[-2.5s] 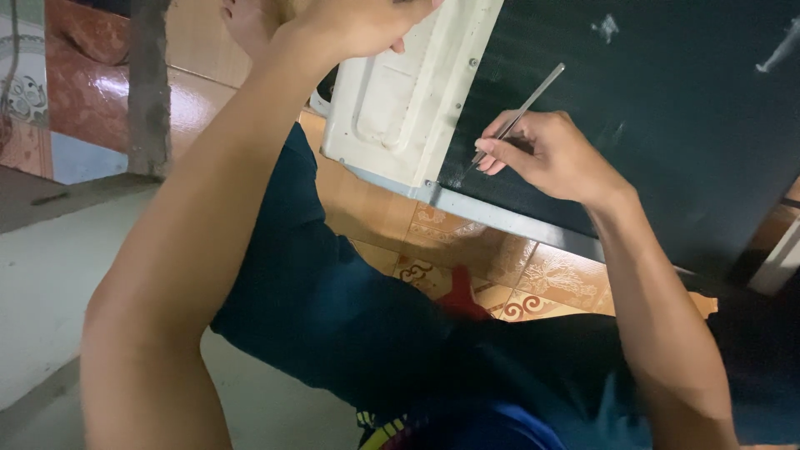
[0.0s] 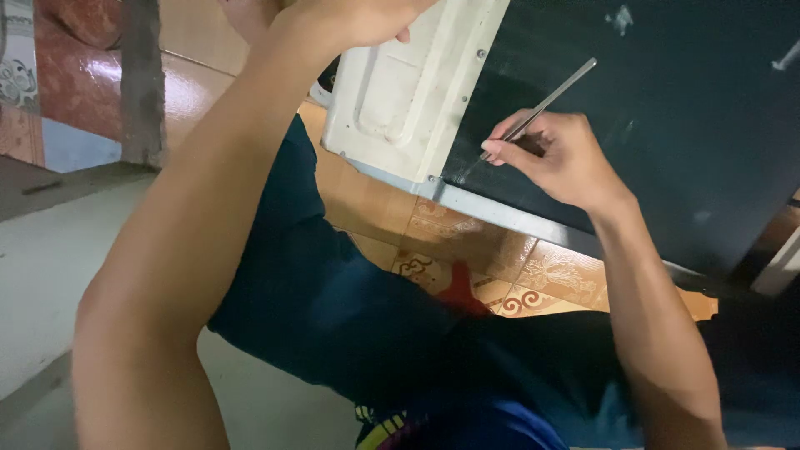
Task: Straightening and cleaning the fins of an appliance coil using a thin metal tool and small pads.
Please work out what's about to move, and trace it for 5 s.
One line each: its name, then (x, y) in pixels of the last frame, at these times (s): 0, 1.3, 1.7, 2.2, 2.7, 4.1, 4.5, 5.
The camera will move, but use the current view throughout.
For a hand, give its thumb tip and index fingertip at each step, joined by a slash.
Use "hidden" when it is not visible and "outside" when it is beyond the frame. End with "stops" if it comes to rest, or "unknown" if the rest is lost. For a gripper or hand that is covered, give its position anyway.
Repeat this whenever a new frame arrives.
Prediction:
long metal tweezers: (535, 111) (527, 116) (526, 115) (520, 125) (524, 133) (528, 131) (527, 132) (506, 162)
left hand: outside/(377, 39) outside/(417, 5) outside outside outside outside/(415, 20) outside/(412, 15) outside
right hand: (490, 150)/(489, 146) (481, 148)/(483, 158) (479, 151)/(478, 151) (474, 160)/(474, 162) (482, 157)/(477, 161) (480, 148)/(478, 157) (477, 154)/(479, 156) (468, 170)/(477, 183)

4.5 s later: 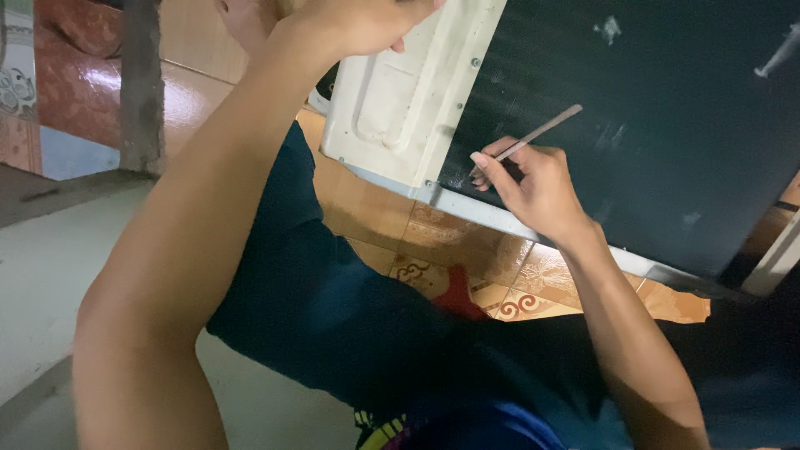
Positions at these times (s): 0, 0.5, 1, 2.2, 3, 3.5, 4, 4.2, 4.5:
long metal tweezers: (525, 140) (505, 170) (485, 195) (607, 149) (577, 142) (594, 137) (603, 130) (567, 148) (565, 161)
metal plate with white tape: hidden hidden outside outside (448, 18) (453, 12) (468, 12) (514, 17) (514, 17)
left hand: outside/(411, 25) outside/(415, 9) (432, 2)/(408, 3) (431, 8)/outside outside outside outside (551, 131)/(557, 85) (572, 176)/(577, 155)
right hand: (476, 162)/(478, 164) (467, 178)/(476, 190) (462, 194)/(470, 193) (604, 188)/(633, 181) (554, 197)/(569, 212) (556, 187)/(569, 206) (582, 185)/(578, 197) (557, 211)/(553, 215) (545, 217)/(540, 224)

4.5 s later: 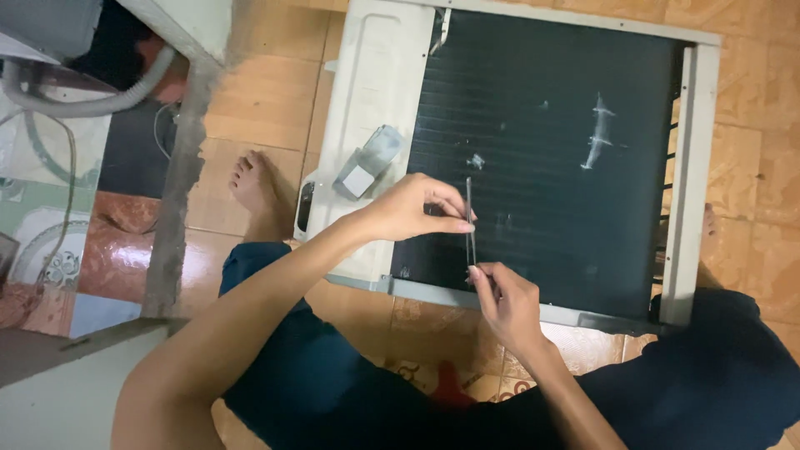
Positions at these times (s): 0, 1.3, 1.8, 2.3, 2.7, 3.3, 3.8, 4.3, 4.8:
long metal tweezers: (470, 225) (484, 210) (485, 209) (485, 214) (486, 212) (467, 219) (459, 218) (548, 190) (530, 190)
metal plate with white tape: (368, 162) (368, 162) (368, 162) (368, 162) (368, 162) (368, 162) (368, 162) (377, 145) (371, 145)
left hand: (468, 232)/(472, 220) (480, 217)/(476, 200) (485, 220)/(477, 202) (483, 221)/(483, 201) (481, 223)/(484, 206) (463, 196)/(465, 161) (452, 180)/(457, 160) (378, 168)/(352, 146) (369, 173)/(345, 157)
right hand: (473, 268)/(473, 275) (473, 264)/(472, 267) (470, 264)/(474, 270) (464, 269)/(471, 274) (467, 268)/(467, 266) (464, 269)/(461, 266) (460, 278)/(462, 268) (538, 230)/(537, 232) (534, 233)/(539, 240)

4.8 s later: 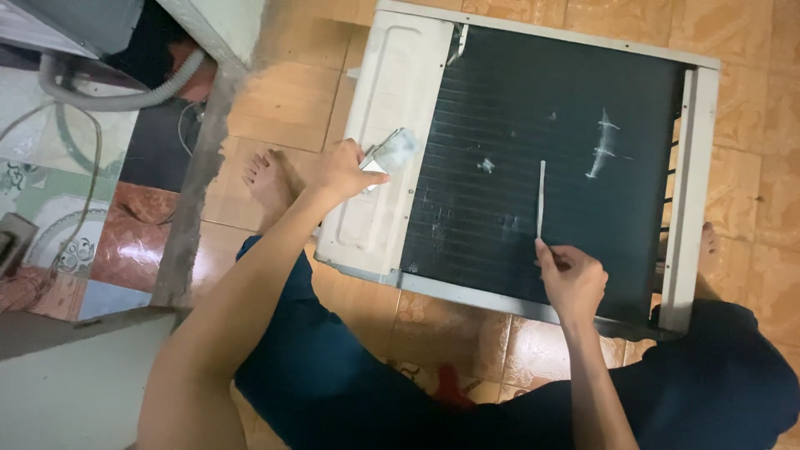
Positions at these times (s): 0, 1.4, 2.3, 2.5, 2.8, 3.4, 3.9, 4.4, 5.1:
metal plate with white tape: (388, 155) (600, 276) (534, 282) (523, 283) (527, 282) (543, 281) (560, 277) (555, 274) (516, 275)
worn gray metal plate: hidden (478, 186) (446, 180) (446, 190) (457, 201) (457, 202) (446, 189) (419, 200) (373, 250)
left hand: (384, 182)/(361, 166) (476, 241)/(482, 185) (473, 197)/(491, 180) (483, 211)/(491, 184) (487, 208)/(503, 196) (487, 242)/(502, 196) (472, 200)/(479, 184) (448, 220)/(453, 199) (387, 243)/(402, 247)
right hand: (543, 246)/(548, 254) (562, 266)/(569, 265) (518, 280)/(520, 240) (510, 281)/(512, 241) (516, 277)/(517, 241) (530, 277)/(526, 256) (547, 275)/(545, 264) (539, 265)/(538, 289) (513, 277)/(508, 294)

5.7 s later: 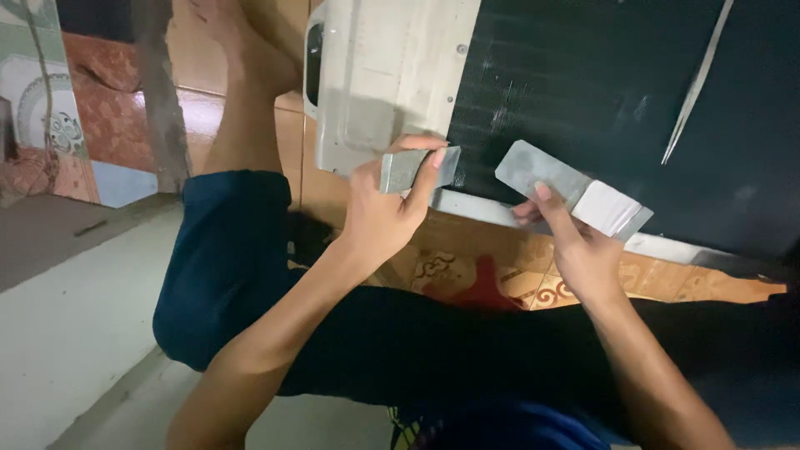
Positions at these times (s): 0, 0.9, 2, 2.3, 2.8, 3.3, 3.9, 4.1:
metal plate with white tape: (574, 190) (566, 198) (561, 200) (561, 199) (534, 203) (509, 196) (502, 191) (500, 192)
worn gray metal plate: (419, 169) (430, 169) (434, 171) (435, 173) (433, 181) stops
left hand: (433, 158)/(445, 150) (445, 152)/(460, 147) (451, 155)/(460, 140) (452, 157)/(464, 144) (449, 170)/(463, 161) (450, 168)/(462, 157) (454, 168)/(464, 161) (451, 170)/(459, 163)
right hand: (544, 185)/(523, 209) (535, 182)/(515, 214) (531, 186)/(511, 219) (529, 187)/(512, 219) (495, 198)/(499, 211) (490, 191)/(496, 220) (485, 185)/(494, 219) (486, 184)/(492, 225)

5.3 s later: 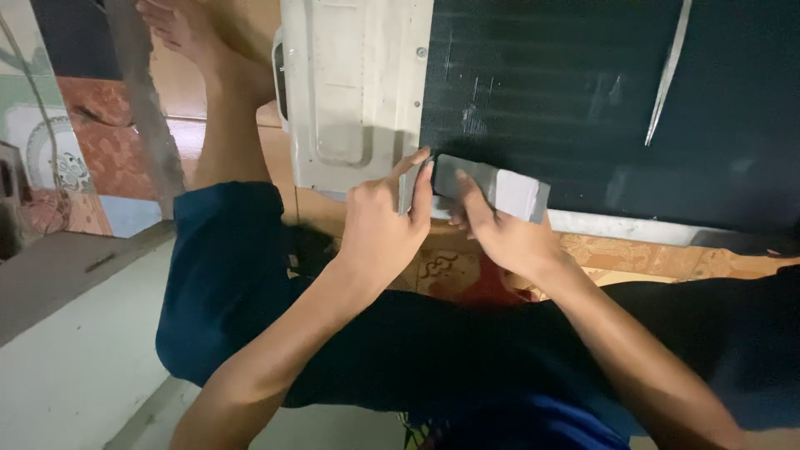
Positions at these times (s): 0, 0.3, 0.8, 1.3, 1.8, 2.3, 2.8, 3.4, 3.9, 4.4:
metal plate with white tape: (490, 188) (481, 187) (481, 187) (472, 190) (479, 195) (475, 191) (467, 191) (521, 181) stops
right hand: (454, 175)/(460, 220) (457, 171)/(465, 225) (461, 173)/(462, 211) (454, 171)/(462, 218) (454, 181)/(456, 214) (453, 173)/(453, 215) (450, 167)/(452, 218) (476, 165)/(473, 210) (480, 160)/(474, 197) (484, 162)/(470, 203)

